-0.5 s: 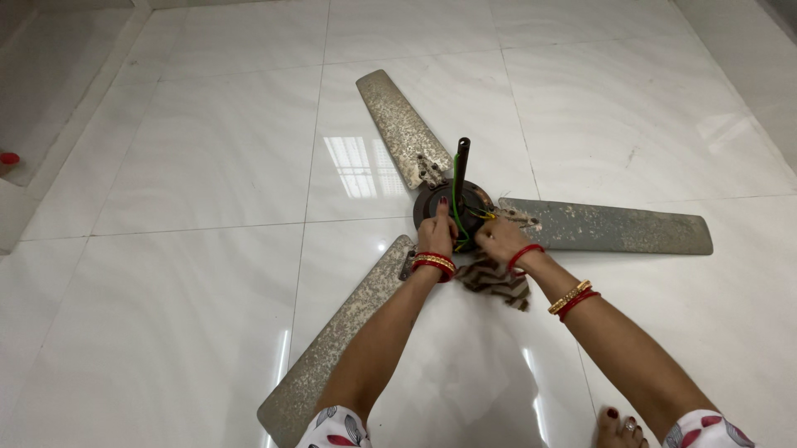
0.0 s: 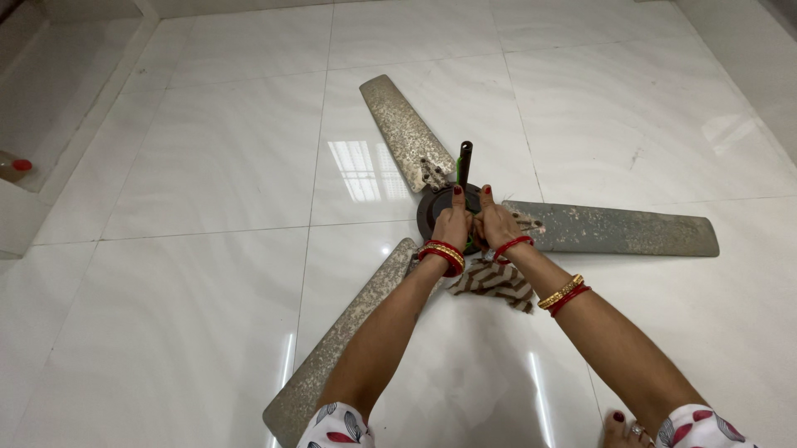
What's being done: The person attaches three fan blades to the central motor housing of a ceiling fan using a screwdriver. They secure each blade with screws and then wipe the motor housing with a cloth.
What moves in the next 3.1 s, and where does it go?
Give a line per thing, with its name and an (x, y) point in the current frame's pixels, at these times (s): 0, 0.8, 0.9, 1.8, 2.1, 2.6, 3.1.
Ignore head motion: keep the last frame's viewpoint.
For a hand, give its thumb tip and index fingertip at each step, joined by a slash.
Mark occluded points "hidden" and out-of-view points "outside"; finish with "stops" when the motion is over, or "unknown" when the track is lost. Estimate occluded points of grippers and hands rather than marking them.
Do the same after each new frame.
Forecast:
left hand: (456, 185)/(459, 231) (457, 184)/(460, 229) (457, 184)/(460, 229) (456, 185)/(460, 230) (455, 185)/(459, 230) (453, 182)/(458, 225) (436, 167)/(460, 205)
right hand: (487, 186)/(486, 235) (487, 186)/(486, 233) (487, 187)/(486, 234) (482, 187)/(483, 234) (483, 187)/(483, 233) (484, 187)/(482, 235) (506, 176)/(478, 211)

